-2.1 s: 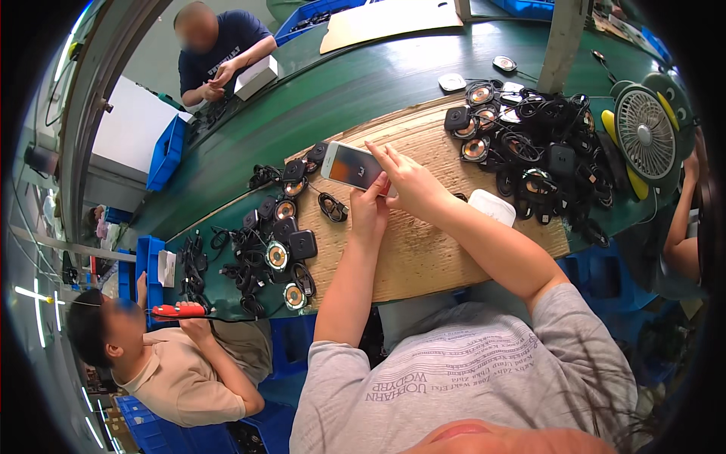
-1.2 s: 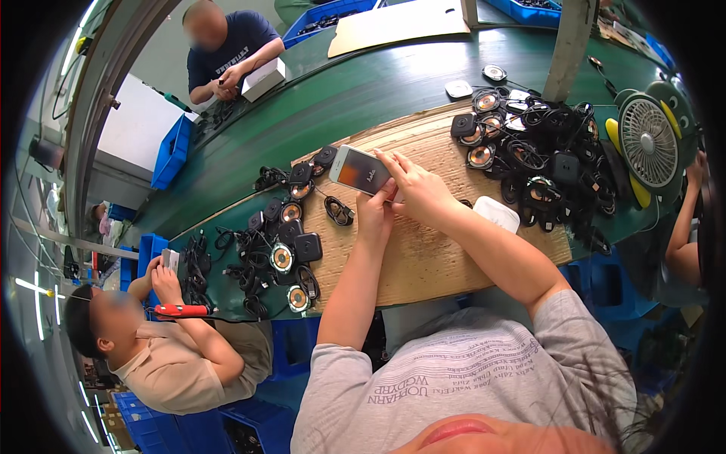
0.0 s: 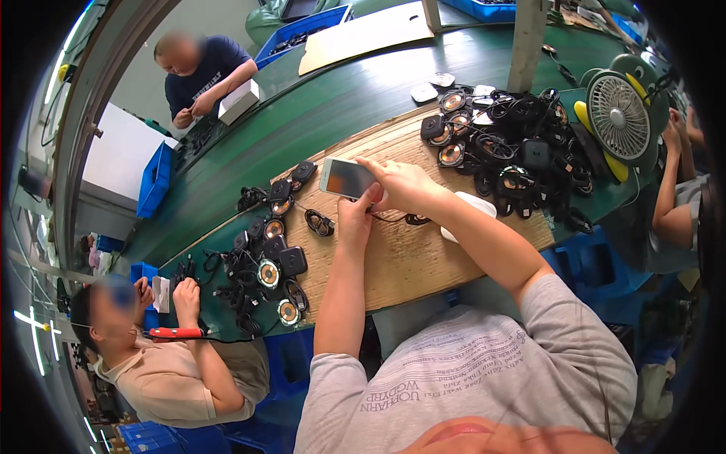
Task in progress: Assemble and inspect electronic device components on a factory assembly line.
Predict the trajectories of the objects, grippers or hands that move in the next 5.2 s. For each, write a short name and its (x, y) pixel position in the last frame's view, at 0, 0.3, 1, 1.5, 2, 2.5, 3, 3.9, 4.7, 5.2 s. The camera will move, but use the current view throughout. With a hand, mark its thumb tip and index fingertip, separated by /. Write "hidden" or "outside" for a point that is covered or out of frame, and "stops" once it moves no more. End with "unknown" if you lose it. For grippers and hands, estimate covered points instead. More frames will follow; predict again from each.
white smartphone: (352, 179) (391, 153) (407, 162) stops
black smartphone: (590, 148) (590, 148) (581, 144) (575, 130) (355, 181) (360, 190) (358, 191) (361, 186) (550, 132) (590, 149)
wireless charger with coiled cable: (373, 202) (364, 196) (351, 195) (342, 194) hidden hidden hidden hidden (354, 210) (371, 205)
left hand: (369, 189)/(364, 180) (343, 178)/(360, 175) unknown
right hand: (381, 203)/(360, 159) (405, 183)/(401, 138) (584, 158)/(596, 145) (565, 161)/(588, 141) (383, 205)/(368, 166) (390, 213)/(368, 165) (393, 216)/(368, 167) (389, 215)/(372, 164) (547, 169)/(567, 133) (588, 159)/(600, 148)

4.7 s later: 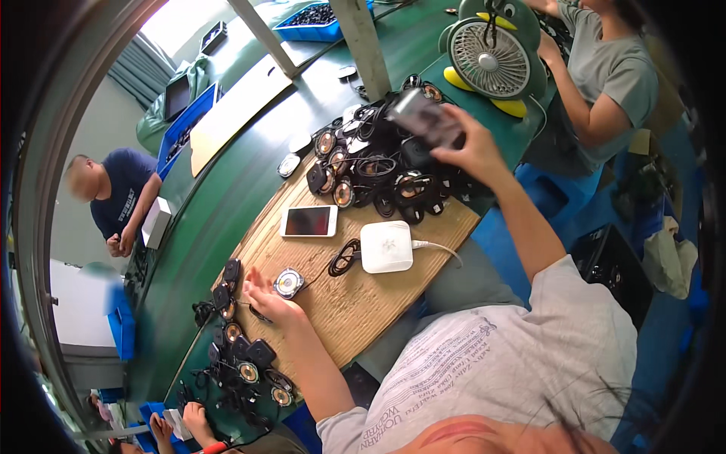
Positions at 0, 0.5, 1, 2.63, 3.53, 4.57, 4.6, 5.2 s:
black smartphone: (424, 118) (479, 103) (476, 110) stops
white USB power hub: (386, 246) (386, 246) (382, 247) hidden (391, 254) (384, 266) stops
wireless charger with coiled cable: (288, 166) (288, 166) (288, 166) (288, 166) (288, 166) (274, 138) (281, 137) (285, 185)
bunch of black wireless chargers: (223, 303) (223, 303) (223, 303) (223, 303) (231, 329) hidden hidden hidden
left hand: (244, 282)/(250, 269) (280, 264)/(274, 255) (343, 258)/(340, 245) (195, 333)/(194, 329) (217, 304)/(214, 305) (314, 135)/(310, 126) (314, 135)/(311, 128) (304, 162)/(292, 172)
right hand: (439, 154)/(443, 108) (483, 114)/(490, 96) (387, 261)/(370, 240) unknown

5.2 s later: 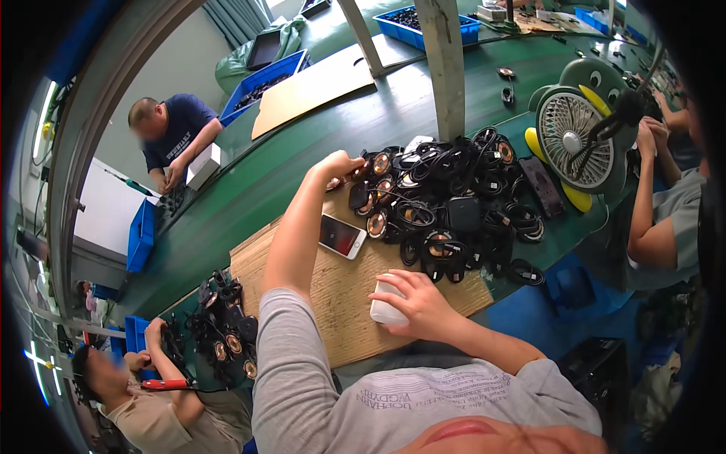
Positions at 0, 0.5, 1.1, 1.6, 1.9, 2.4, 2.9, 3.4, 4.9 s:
white USB power hub: (390, 303) (390, 300) (390, 298) (395, 302) (395, 302) (396, 298) (410, 281) (404, 294) (382, 305)
wireless charger with coiled cable: (334, 183) (323, 195) (302, 244) (280, 302) (277, 303) (270, 302) (280, 303) (286, 306) (278, 254)
left hand: (360, 167)/(346, 172) (342, 168)/(324, 165) (315, 249)/(306, 228) (341, 276)/(333, 256) (338, 273)/(334, 261) (336, 277)/(333, 265) (347, 289)/(351, 284) (354, 298)/(356, 296) (280, 250)/(277, 226)
right hand: (391, 322)/(374, 295) (391, 316)/(375, 290) (390, 310)/(378, 285) (354, 270)/(347, 254) (349, 272)/(342, 257) (357, 304)/(340, 279) (404, 315)/(401, 275) (406, 325)/(394, 287) (351, 240)/(343, 216)

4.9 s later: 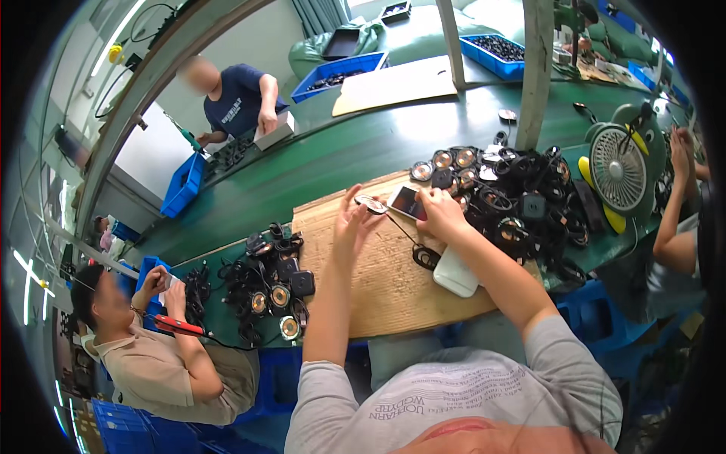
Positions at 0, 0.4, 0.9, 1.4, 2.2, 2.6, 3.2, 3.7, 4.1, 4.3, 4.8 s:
white smartphone: (411, 203) (389, 196) (388, 204) (395, 210) (396, 213) (391, 214) stops
wireless charger with coiled cable: (371, 204) (383, 218) hidden hidden hidden hidden hidden hidden hidden hidden hidden
left hand: (365, 207)/(361, 187) (365, 205)/(385, 200) (359, 205)/(384, 195) (397, 215)/(400, 208) (388, 212)/(393, 204) (388, 219)/(389, 211) (394, 220)/(392, 211) unknown
right hand: (422, 220)/(420, 196) (408, 220)/(406, 191) (406, 227)/(401, 196) (414, 231)/(403, 196) (413, 231)/(402, 190) (418, 238)/(405, 199) stops

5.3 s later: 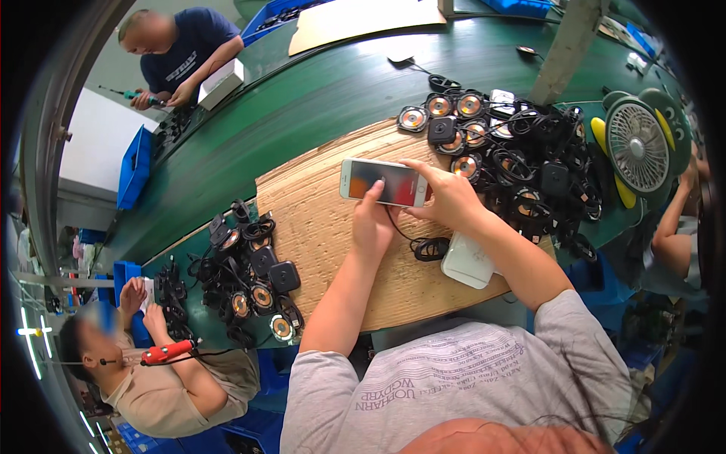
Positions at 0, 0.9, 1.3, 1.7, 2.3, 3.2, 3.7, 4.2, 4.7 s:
white smartphone: (383, 183) (412, 173) (420, 177) stops
black smartphone: (604, 174) (604, 174) (600, 166) (603, 168) (366, 173) (390, 173) (378, 178) (380, 176) (374, 190)
wireless charger with coiled cable: (400, 59) (400, 59) (400, 59) (400, 59) (400, 59) (379, 72) (413, 78) (522, 98) hidden
wireless charger with coiled cable: (526, 51) (526, 51) (526, 51) (526, 51) (526, 51) (526, 51) (456, 58) (544, 105) hidden
left hand: (380, 185)/(383, 170) (335, 182)/(349, 173) (337, 177)/(354, 169) (330, 180)/(351, 170) (333, 184)/(369, 159) (383, 170)/(387, 155) (374, 176)/(372, 162) (375, 175)/(375, 161) (378, 189)/(377, 174)
right hand: (417, 210)/(407, 163) (415, 199)/(425, 154) (600, 178)/(612, 170) (598, 190)/(610, 189) (388, 196)/(389, 173) (422, 63)/(432, 66) (462, 62)/(465, 51) (548, 103)/(548, 83) (399, 228)/(385, 166)

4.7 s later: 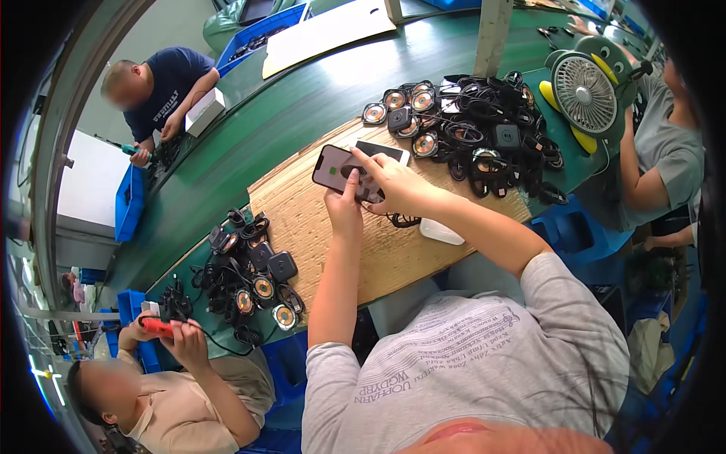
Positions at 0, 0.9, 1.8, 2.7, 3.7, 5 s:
black smartphone: (349, 174) (394, 184) (556, 131) (565, 135) stops
white USB power hub: (442, 229) (442, 229) (442, 229) (427, 231) stops
wireless charger with coiled cable: hidden (337, 226) (321, 241) (235, 224) hidden hidden
wireless charger with coiled cable: hidden hidden hidden hidden (454, 139) (281, 217)
left hand: (353, 173)/(350, 163) (394, 252)/(389, 238) (381, 224)/(376, 222) (209, 224)/(209, 229) (385, 212)/(381, 197) (318, 218)/(321, 207)
right hand: (377, 206)/(356, 153) (418, 206)/(402, 174) (551, 147)/(566, 137) (425, 261)/(417, 225) (457, 135)/(455, 125) (422, 166)/(414, 137)

